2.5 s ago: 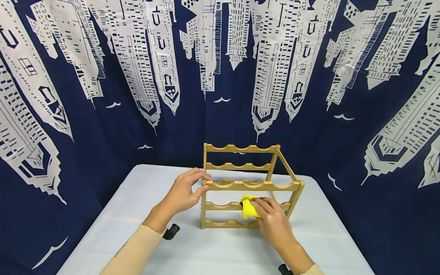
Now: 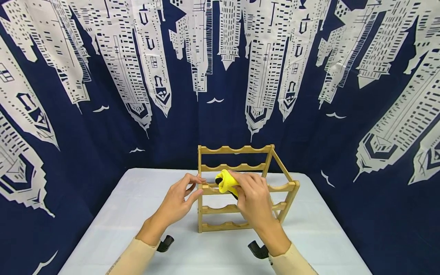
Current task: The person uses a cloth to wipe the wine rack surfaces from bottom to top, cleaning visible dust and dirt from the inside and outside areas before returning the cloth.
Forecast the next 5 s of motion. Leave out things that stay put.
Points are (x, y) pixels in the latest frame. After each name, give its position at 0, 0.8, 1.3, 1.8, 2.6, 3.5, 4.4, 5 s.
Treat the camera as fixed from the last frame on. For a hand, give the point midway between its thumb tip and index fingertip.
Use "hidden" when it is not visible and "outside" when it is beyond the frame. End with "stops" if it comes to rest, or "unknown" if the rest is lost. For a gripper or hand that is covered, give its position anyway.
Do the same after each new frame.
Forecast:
yellow and gray cloth: (227, 183) (209, 189) (207, 189) (213, 189) (235, 186) (250, 187) (288, 182) (312, 188)
right hand: (237, 179) (212, 183) (210, 190) (217, 191) (239, 187) (256, 188) (297, 183) (315, 181)

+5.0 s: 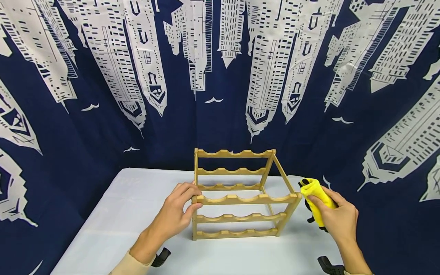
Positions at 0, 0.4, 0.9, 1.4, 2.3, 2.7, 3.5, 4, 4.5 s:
yellow and gray cloth: (316, 199) (277, 194) (252, 191) (237, 192) (225, 192) (235, 193) (225, 186) (226, 183) (245, 183)
left hand: (208, 200) (203, 200) (202, 199) stops
right hand: (319, 191) (283, 192) (254, 189) (240, 190) (228, 190) (240, 191) (232, 183) (233, 178) (253, 181)

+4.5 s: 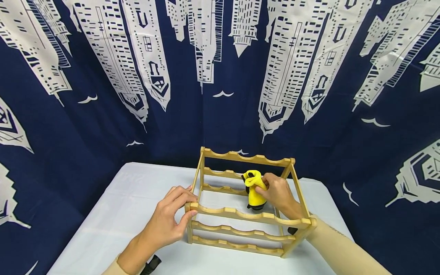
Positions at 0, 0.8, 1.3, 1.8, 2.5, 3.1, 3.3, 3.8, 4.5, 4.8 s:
yellow and gray cloth: (254, 188) (228, 171) (237, 170) (259, 172) (264, 177) (271, 192) (280, 194) (301, 201) (311, 208) (311, 210)
left hand: (202, 207) (202, 207) (202, 206) (202, 207) (201, 207) (202, 206) (205, 205) (254, 216) (288, 224) (277, 222)
right hand: (264, 186) (240, 170) (250, 167) (274, 174) (279, 180) (286, 192) (294, 195) (317, 205) (327, 212) (327, 213)

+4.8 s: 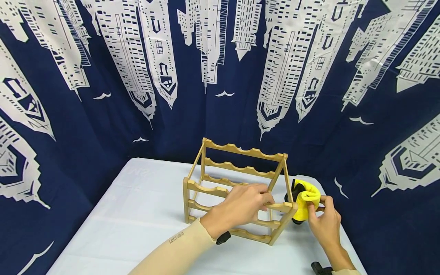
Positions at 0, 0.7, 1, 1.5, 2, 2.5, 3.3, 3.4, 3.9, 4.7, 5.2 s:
wooden wine rack: (237, 189) (220, 186) (216, 185) (215, 187) (214, 188) stops
yellow and gray cloth: (305, 199) (288, 203) (281, 207) (263, 216) (244, 226) (237, 228) (232, 234) (231, 237) (231, 247) (235, 244) (237, 233)
left hand: (274, 207) (235, 200) (224, 200) (230, 207) stops
right hand: (319, 202) (304, 203) (296, 206) (274, 212) (253, 219) (244, 221) (231, 227) (230, 232) (231, 244) (234, 236) (238, 224)

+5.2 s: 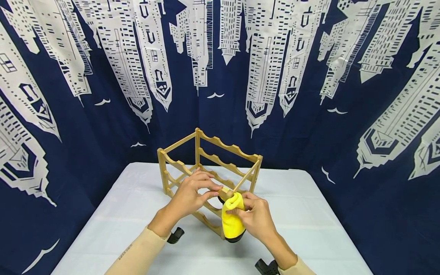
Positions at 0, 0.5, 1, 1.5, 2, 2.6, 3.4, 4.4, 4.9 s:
wooden wine rack: (210, 180) (210, 179) (210, 179) (210, 179) (214, 178) (225, 179) (232, 181) stops
yellow and gray cloth: (232, 216) (236, 216) (251, 211) (259, 206) (260, 206) (251, 211) (223, 213) (213, 227) (233, 223)
left hand: (224, 192) (226, 192) (237, 196) (238, 196) (232, 199) (222, 199) (215, 194) stops
right hand: (233, 208) (236, 209) (252, 206) (261, 202) (263, 203) (255, 209) (230, 210) (216, 229) (236, 228)

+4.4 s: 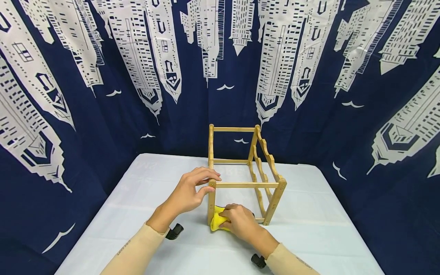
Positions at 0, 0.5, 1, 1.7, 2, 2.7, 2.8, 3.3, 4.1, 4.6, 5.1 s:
yellow and gray cloth: (221, 219) (241, 216) (237, 218) (234, 218) (242, 217) (260, 198) (264, 192) (253, 163) (224, 188) (232, 188) (259, 179)
right hand: (224, 222) (244, 221) (239, 221) (236, 221) (245, 219) (270, 192) (275, 187) (260, 164) (226, 188) (234, 189) (261, 188)

